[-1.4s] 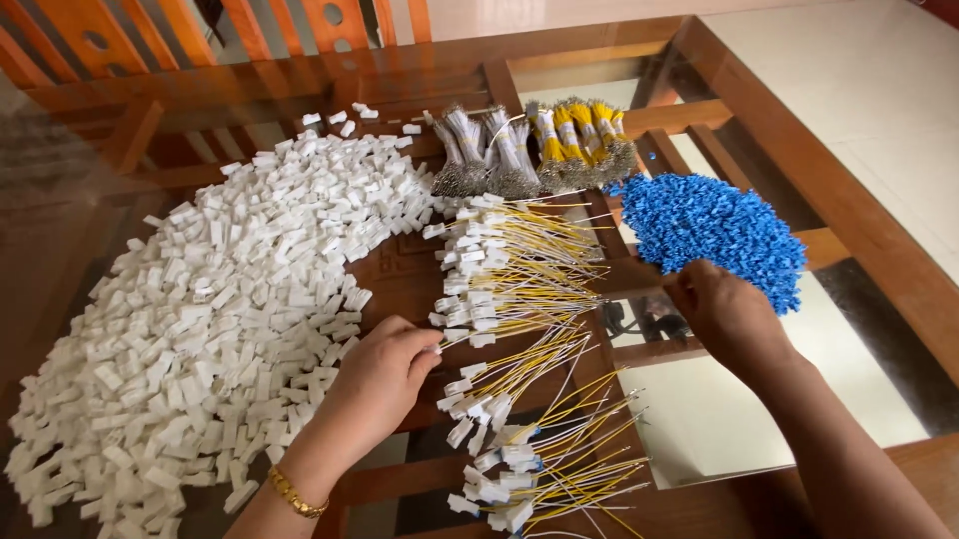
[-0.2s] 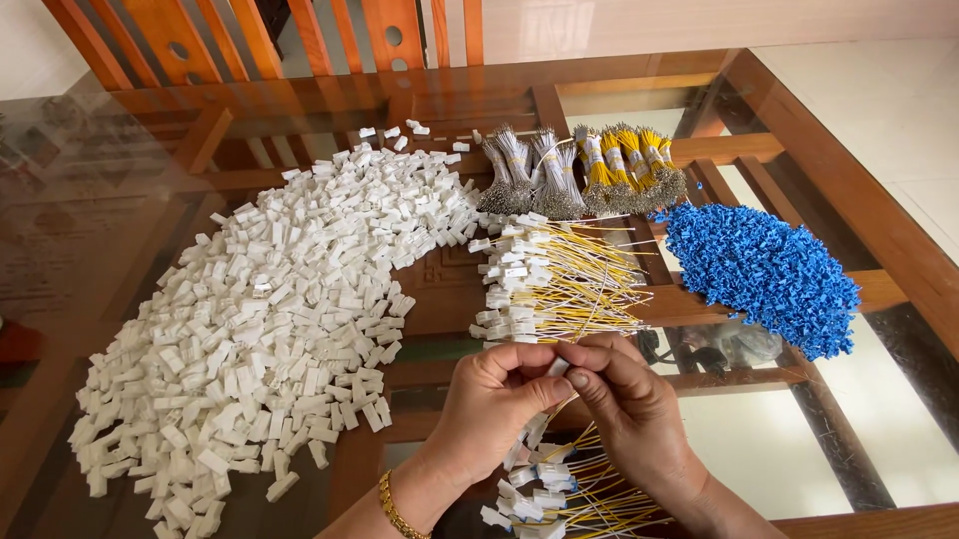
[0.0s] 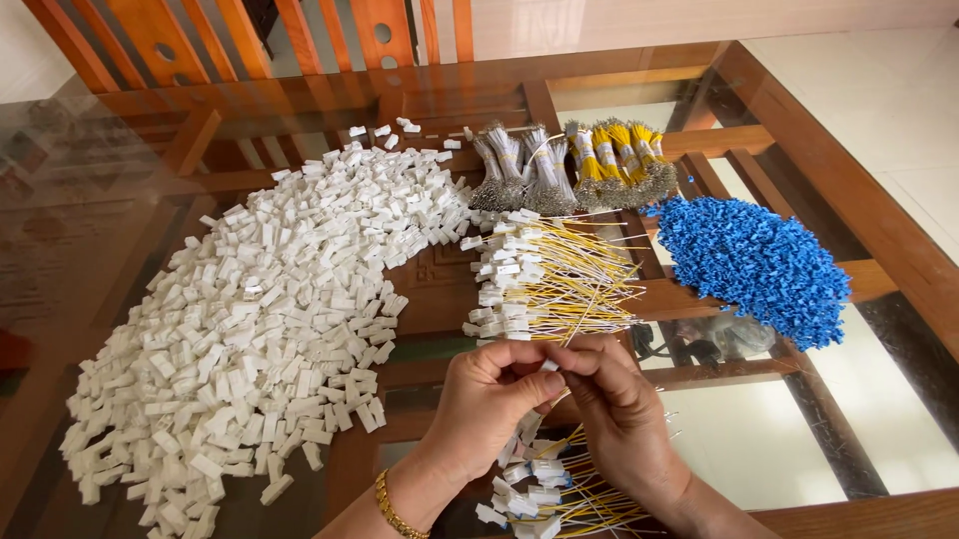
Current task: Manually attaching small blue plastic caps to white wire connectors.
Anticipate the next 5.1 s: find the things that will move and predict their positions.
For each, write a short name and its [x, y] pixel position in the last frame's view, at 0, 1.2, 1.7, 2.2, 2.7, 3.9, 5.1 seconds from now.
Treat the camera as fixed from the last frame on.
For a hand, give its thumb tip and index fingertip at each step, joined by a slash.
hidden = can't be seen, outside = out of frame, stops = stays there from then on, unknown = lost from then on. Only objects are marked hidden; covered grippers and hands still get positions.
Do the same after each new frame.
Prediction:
white connector with wires: hidden [506, 377] [522, 346] [566, 375] [550, 371] hidden hidden
small blue cap: hidden hidden [634, 345] [594, 356] [555, 366] hidden hidden
white connector with wires: hidden hidden hidden hidden hidden [492, 391] [578, 371]
small blue cap: hidden hidden hidden hidden hidden [754, 320] [597, 362]
left hand: [558, 388]/[559, 364] [505, 388]/[497, 369] [522, 365]/[526, 338] [566, 394]/[578, 377] [551, 384]/[561, 369] [486, 395]/[485, 396] [576, 394]/[584, 373]
right hand: [562, 379]/[540, 356] [707, 298]/[720, 309] [647, 362]/[632, 342] [582, 379]/[569, 361] [563, 394]/[551, 365] [762, 305]/[769, 307] [606, 376]/[601, 367]

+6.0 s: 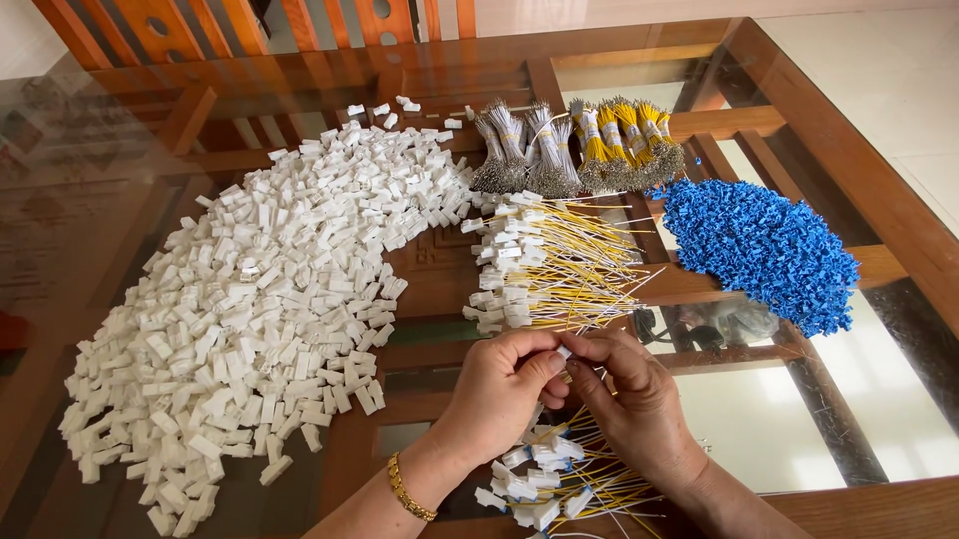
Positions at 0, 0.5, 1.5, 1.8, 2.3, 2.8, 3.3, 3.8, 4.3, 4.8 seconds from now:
white connector with wires: hidden hidden hidden hidden hidden hidden hidden [480, 374] [493, 365] [538, 340]
left hand: [562, 364]/[576, 354] [558, 354]/[576, 351] [475, 384]/[472, 372] [491, 401]/[491, 385] unknown
right hand: [569, 374]/[559, 344] [568, 379]/[553, 338] [732, 290]/[745, 297] [719, 298]/[729, 295] [722, 294]/[731, 298] [725, 292]/[742, 304] [741, 294]/[743, 292] [727, 292]/[731, 280] [632, 335]/[629, 319] [551, 338]/[542, 329]

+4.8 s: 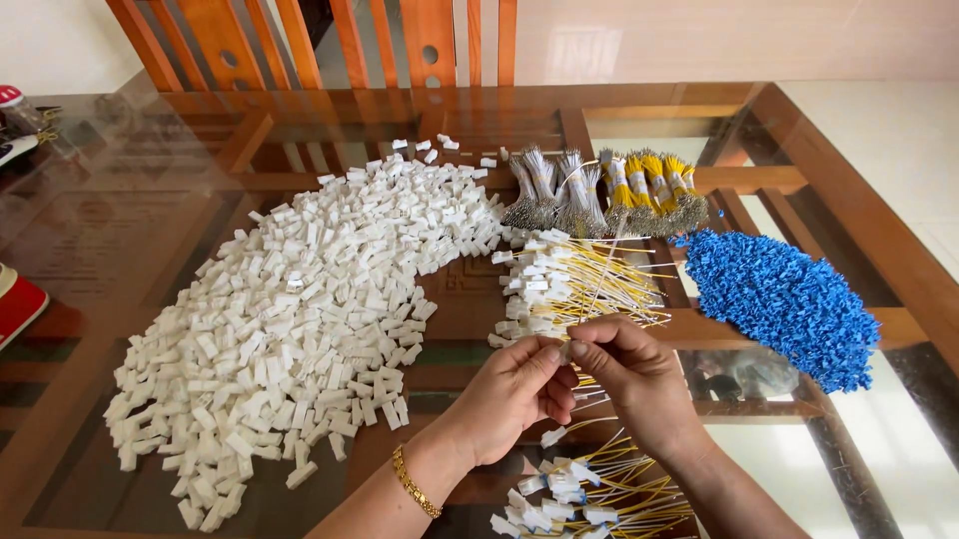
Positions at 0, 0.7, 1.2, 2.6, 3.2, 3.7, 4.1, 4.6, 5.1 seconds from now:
white connector with wires: hidden hidden hidden hidden [530, 377] [526, 394] [555, 395] [567, 363] [573, 380]
left hand: [555, 353]/[571, 361] [566, 361]/[578, 348] [564, 367]/[568, 356] [548, 368]/[557, 356] [520, 395]/[524, 377] [536, 413]/[532, 400] [547, 397]/[543, 398] [583, 386]/[578, 348] [589, 400]/[584, 387]
right hand: [578, 351]/[570, 342] [586, 354]/[580, 340] [576, 366]/[569, 344] [615, 362]/[593, 326] [730, 319]/[732, 327] [728, 303]/[741, 305] [695, 313]/[696, 302] [598, 378]/[594, 364] [589, 383]/[582, 370]

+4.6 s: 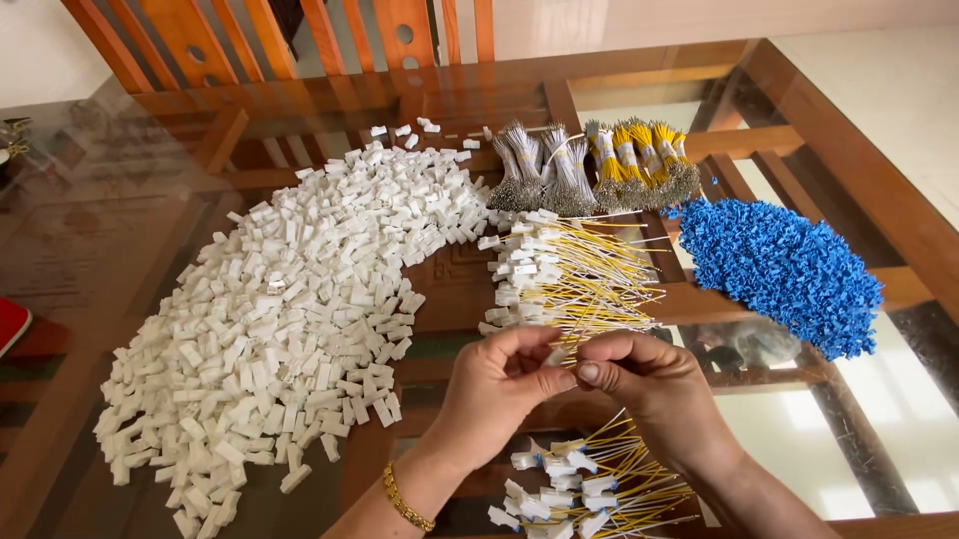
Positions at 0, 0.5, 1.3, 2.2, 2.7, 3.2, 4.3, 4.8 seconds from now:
white connector with wires: [557, 356] [565, 373] [567, 393] hidden hidden hidden hidden hidden
white connector with wires: hidden hidden hidden [513, 395] [515, 377] [555, 368] [556, 428] hidden
left hand: [575, 380]/[569, 340] [582, 393]/[576, 380] [574, 410]/[576, 390] [503, 411]/[492, 395] [502, 391]/[499, 381] [569, 398]/[565, 377] [557, 454]/[556, 435] [498, 374]/[495, 363]
right hand: [592, 370]/[587, 355] [583, 374]/[575, 362] [697, 287]/[695, 264] [705, 294]/[717, 302] [665, 337]/[660, 319] [577, 377]/[567, 361] [727, 288]/[724, 279] [694, 267]/[707, 283]

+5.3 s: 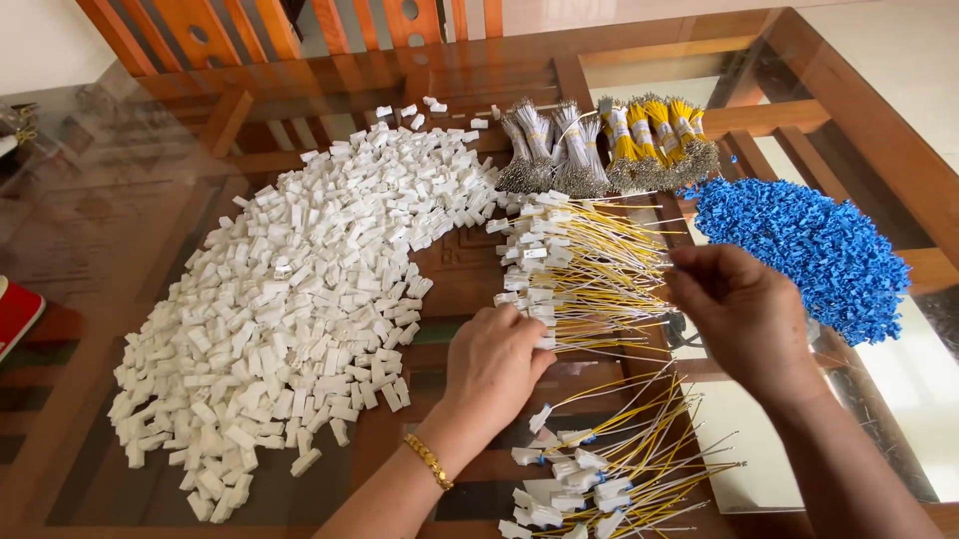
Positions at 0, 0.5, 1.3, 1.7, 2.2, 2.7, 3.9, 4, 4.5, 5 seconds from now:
white connector with wires: [544, 343] [573, 344] [582, 350] [573, 343] [576, 444] hidden hidden hidden hidden hidden
small blue cap: hidden hidden hidden [577, 337] [594, 443] hidden hidden hidden hidden hidden
white connector with wires: hidden hidden hidden hidden hidden [507, 352] [569, 352] [567, 349] [555, 336] [562, 423]
small blue cap: hidden hidden hidden hidden hidden hidden hidden hidden [563, 335] [579, 424]
left hand: [548, 352]/[533, 339] [570, 342]/[566, 340] [585, 365]/[593, 341] [575, 361]/[580, 331] [577, 432]/[586, 402] [506, 389]/[494, 350] [579, 376]/[577, 355] [577, 373]/[574, 354] [562, 356]/[563, 333] [560, 446]/[553, 422]
right hand: [672, 287]/[677, 264] [600, 350]/[589, 329] [598, 353]/[588, 339] [591, 368]/[574, 330] [731, 281]/[737, 280] [717, 270]/[738, 284] [585, 353]/[573, 340] [580, 355]/[570, 339] [579, 354]/[551, 331] [732, 281]/[735, 283]

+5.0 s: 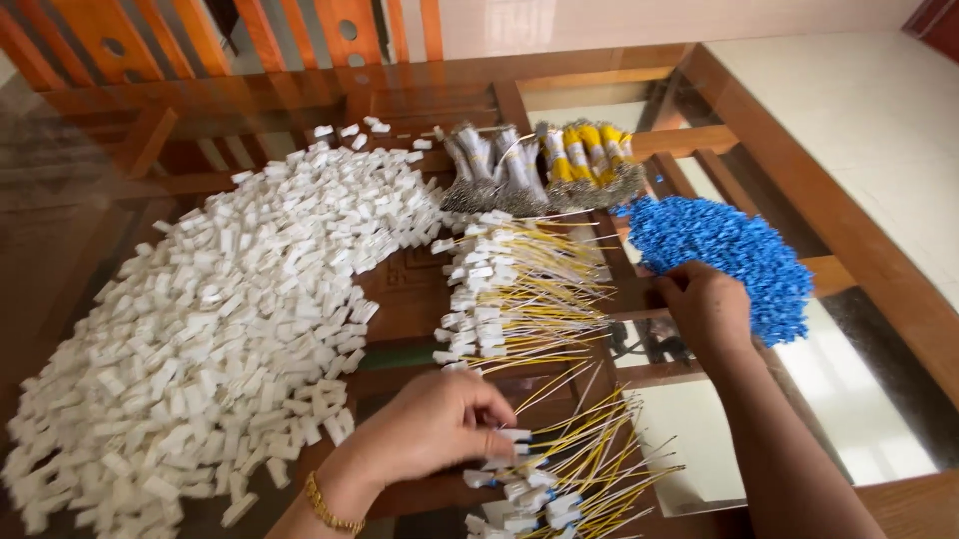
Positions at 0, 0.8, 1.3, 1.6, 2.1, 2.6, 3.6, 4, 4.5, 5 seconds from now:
white connector with wires: hidden [486, 372] [492, 358] [527, 361] [521, 362] [509, 353] [511, 448] stops
small blue cap: hidden hidden hidden hidden [532, 348] [514, 348] [529, 448] stops
white connector with wires: hidden hidden hidden hidden hidden hidden [468, 371] [495, 354] [504, 367] [503, 380]
small blue cap: hidden hidden hidden hidden hidden hidden hidden [535, 350] [525, 364] [515, 377]
left hand: [510, 459]/[503, 436] [486, 381]/[488, 371] [500, 358]/[488, 342] [528, 381]/[531, 366] [524, 385]/[528, 349] [512, 368]/[518, 343] [459, 381]/[450, 379] [501, 385]/[500, 342] [517, 385]/[521, 362] [513, 399]/[519, 376]
right hand: [665, 286]/[668, 288] [637, 276]/[642, 268] [544, 375]/[528, 356] [547, 354]/[539, 329] [541, 362]/[528, 344] [530, 377]/[505, 344] [647, 279]/[657, 283] [547, 364]/[539, 344] [520, 372]/[506, 356] [602, 320]/[587, 303]

